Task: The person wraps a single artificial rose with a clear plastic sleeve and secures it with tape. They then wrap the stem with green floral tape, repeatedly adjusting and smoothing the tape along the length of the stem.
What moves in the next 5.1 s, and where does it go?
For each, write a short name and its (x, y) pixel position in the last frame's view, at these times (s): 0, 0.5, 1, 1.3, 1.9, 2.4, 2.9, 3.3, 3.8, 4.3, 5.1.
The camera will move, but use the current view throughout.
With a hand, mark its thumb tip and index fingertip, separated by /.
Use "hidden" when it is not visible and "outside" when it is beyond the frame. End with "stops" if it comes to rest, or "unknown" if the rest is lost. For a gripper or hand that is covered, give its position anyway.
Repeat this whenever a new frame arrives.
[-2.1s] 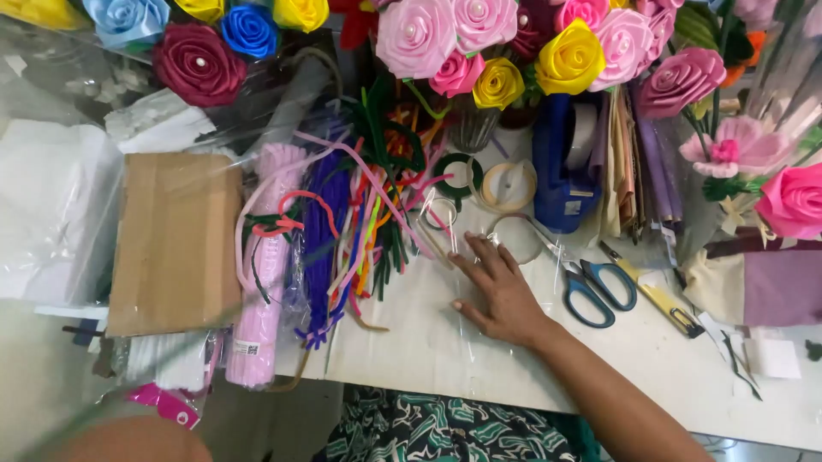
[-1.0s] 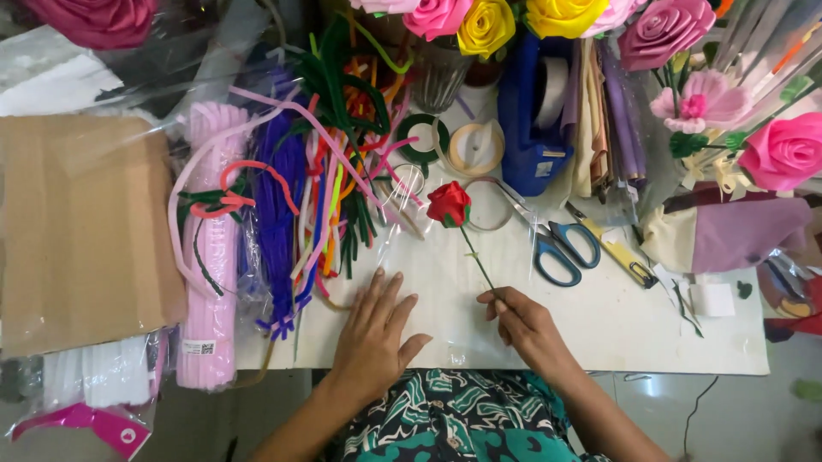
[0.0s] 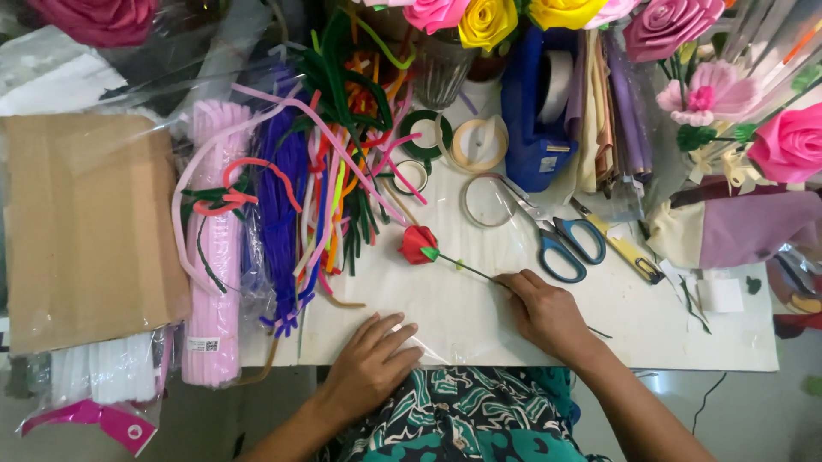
red artificial rose with green stem: (428, 250) (430, 295) (447, 323) (446, 329) (448, 323) (449, 304) (447, 314) stops
clear plastic wrapping sheet: (443, 282) (455, 284) (460, 282) (470, 278) (464, 274) (462, 263) (461, 268) (459, 269) (460, 263) (465, 267) (463, 272)
left hand: (418, 361)/(420, 351) (440, 368)/(443, 357) (440, 319)/(449, 309) (441, 319)/(448, 309) (443, 315)/(450, 307) (446, 295)/(453, 289) (456, 327)/(454, 301) (449, 332)/(450, 309) (448, 324)/(448, 303) (448, 324)/(445, 297) (451, 327)/(437, 310)
right hand: (507, 294)/(496, 278) (525, 309)/(505, 295) (530, 318)/(510, 305) (532, 295)/(521, 276) (504, 223)/(502, 221) (513, 201)/(514, 196) (512, 200)/(516, 195) (506, 205)/(513, 200) (510, 214)/(522, 188) (455, 309)/(452, 304) (460, 315)/(461, 313)

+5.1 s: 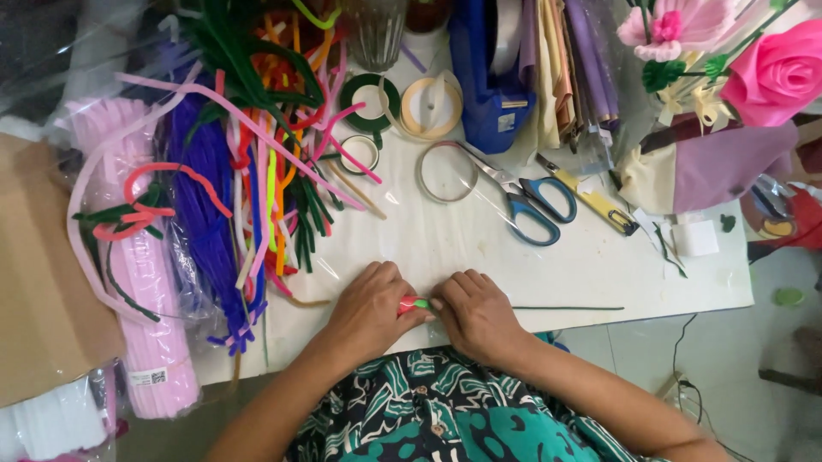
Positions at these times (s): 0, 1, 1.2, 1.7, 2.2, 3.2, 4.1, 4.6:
red artificial rose with green stem: (416, 304) (424, 294) (425, 292) (424, 289) (434, 280) (358, 244) stops
clear plastic wrapping sheet: (430, 257) (435, 257) (435, 256) (437, 260) (433, 265) (369, 248) stops
left hand: (426, 314)/(410, 296) (425, 304)/(420, 273) (424, 299)/(418, 277) (427, 299)/(415, 262) (449, 319)/(440, 311) (389, 243)/(390, 224) (374, 247)/(372, 207) (361, 237)/(362, 208)
right hand: (434, 300)/(435, 298) (441, 294)/(445, 294) (445, 287)/(447, 286) (468, 293)/(464, 290) (475, 294)/(469, 292) (467, 240)/(430, 255) (431, 330)/(416, 319) (433, 335)/(412, 327)

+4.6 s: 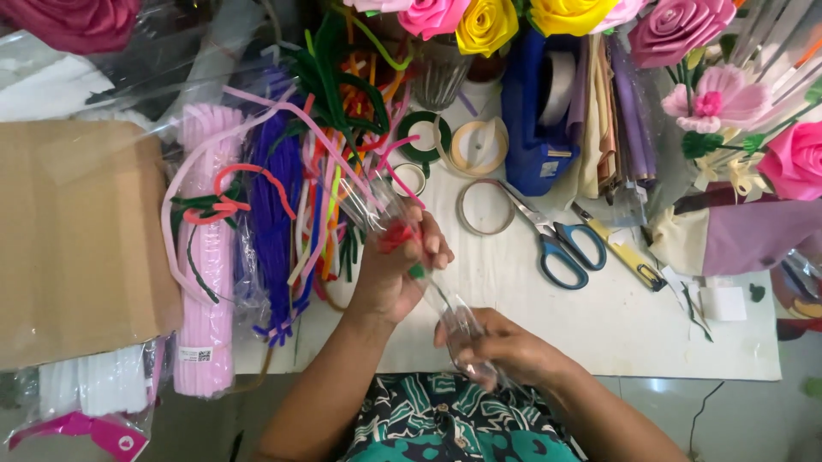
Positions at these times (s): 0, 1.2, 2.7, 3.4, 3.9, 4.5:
red artificial rose with green stem: (406, 250) (386, 239) (396, 269) (406, 237) (336, 217) (322, 220)
clear plastic wrapping sheet: (414, 263) (393, 247) (396, 262) (406, 237) (350, 223) (344, 232)
left hand: (419, 248)/(420, 223) (370, 198)/(371, 186) (381, 320)/(434, 204) (467, 286)/(458, 266) (408, 267)/(400, 248) (401, 253)/(390, 229)
right hand: (463, 353)/(442, 344) (443, 341)/(438, 347) (448, 301)/(433, 351) (457, 300)/(437, 317) (465, 335)/(464, 356) (462, 335)/(459, 353)

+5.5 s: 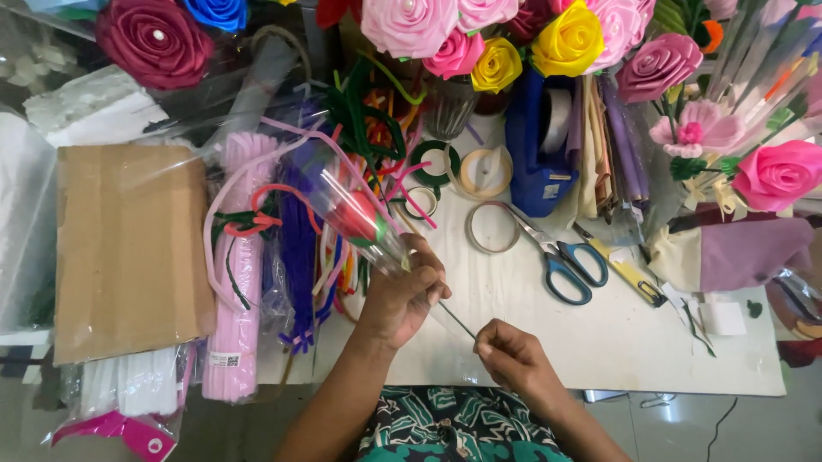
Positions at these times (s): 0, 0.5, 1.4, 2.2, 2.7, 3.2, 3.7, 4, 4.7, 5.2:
red artificial rose with green stem: (365, 226) (370, 244) (381, 235) (395, 241) (372, 235) (369, 226) (375, 216) (377, 213) (380, 219) (382, 219)
clear plastic wrapping sheet: (376, 240) (374, 244) (383, 236) (393, 231) (375, 234) (376, 231) (389, 230) (396, 233) (398, 239) (400, 241)
left hand: (434, 273)/(423, 249) (417, 269)/(410, 245) (436, 270)/(432, 249) (457, 267)/(449, 251) (447, 277)/(448, 268) (444, 290)/(449, 278) (458, 274)/(465, 266) (458, 269)/(468, 262) (452, 264)/(454, 258) (445, 259)/(447, 247)
right hand: (481, 347)/(479, 356) (485, 354)/(486, 368) (481, 357)/(487, 370) (464, 325)/(453, 329) (475, 340)/(468, 341) (475, 354)/(482, 369) (479, 341)/(475, 354) (475, 339)/(466, 339) (472, 324)/(464, 295) (472, 323)/(459, 292)

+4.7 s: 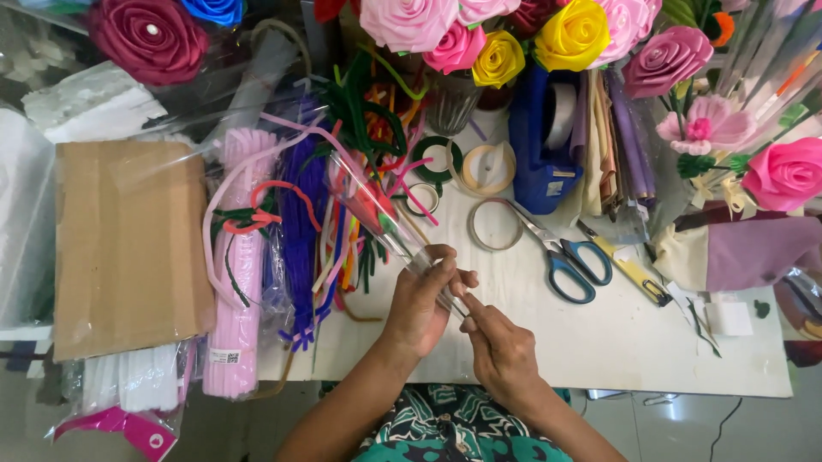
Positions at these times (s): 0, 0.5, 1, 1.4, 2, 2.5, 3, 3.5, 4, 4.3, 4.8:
red artificial rose with green stem: (379, 216) (381, 216) (409, 217) (396, 239) (399, 235) (403, 234) (402, 228) (406, 227) (416, 241) stops
clear plastic wrapping sheet: (397, 236) (399, 238) (422, 232) (417, 255) (420, 251) (423, 247) (421, 242) (422, 244) (426, 258) stops
left hand: (452, 261)/(453, 255) (444, 256)/(446, 245) (448, 264)/(421, 228) (447, 254)/(446, 240) (461, 254)/(454, 241) (464, 259)/(465, 252) (464, 262)/(461, 259) (466, 272)/(465, 247) (446, 276)/(447, 259) (445, 274)/(450, 249) (454, 269)/(447, 248)
right hand: (472, 322)/(464, 293) (471, 321)/(459, 290) (503, 321)/(493, 296) (511, 322)/(501, 297) (533, 338)/(526, 340) (530, 331)/(519, 338) (528, 340)/(512, 335) (481, 311)/(456, 330) (471, 357)/(450, 345) (466, 359)/(452, 346) (461, 359)/(459, 347)

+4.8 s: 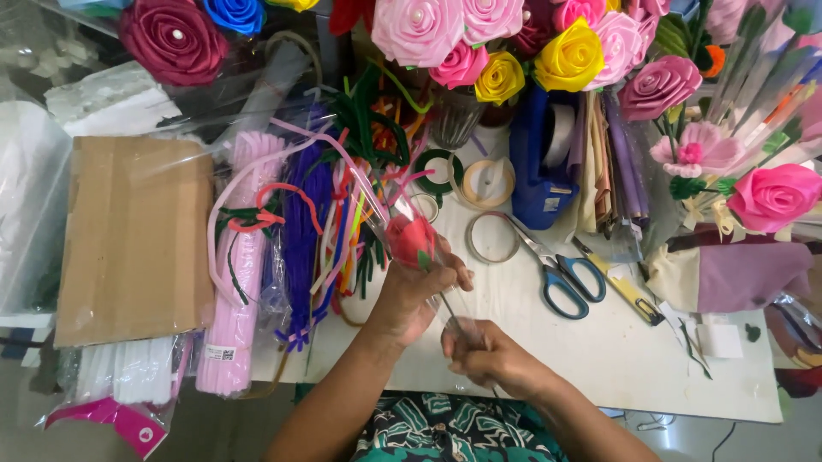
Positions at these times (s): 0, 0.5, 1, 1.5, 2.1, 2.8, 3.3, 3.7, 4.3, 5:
red artificial rose with green stem: (417, 252) (394, 231) (405, 225) (356, 211) (356, 218) (351, 209) (356, 215) (363, 226) (366, 228) (368, 230)
clear plastic wrapping sheet: (423, 262) (411, 259) (414, 238) (381, 235) stops
left hand: (454, 276)/(448, 255) (433, 244)/(424, 229) (445, 243)/(438, 219) (436, 248)/(422, 228) (445, 264)/(439, 256) (432, 254)/(420, 246) (431, 263)/(420, 257) (431, 266)/(417, 261) (428, 255)/(415, 248) (416, 260)/(409, 242)
right hand: (457, 366)/(455, 355) (463, 367)/(436, 343) (440, 328)/(436, 321) (481, 356)/(480, 351) (507, 337)/(500, 346) (485, 342)/(478, 349) (484, 358)/(483, 370) (491, 362)/(489, 372) (485, 353)/(476, 352) (478, 361)/(476, 375)

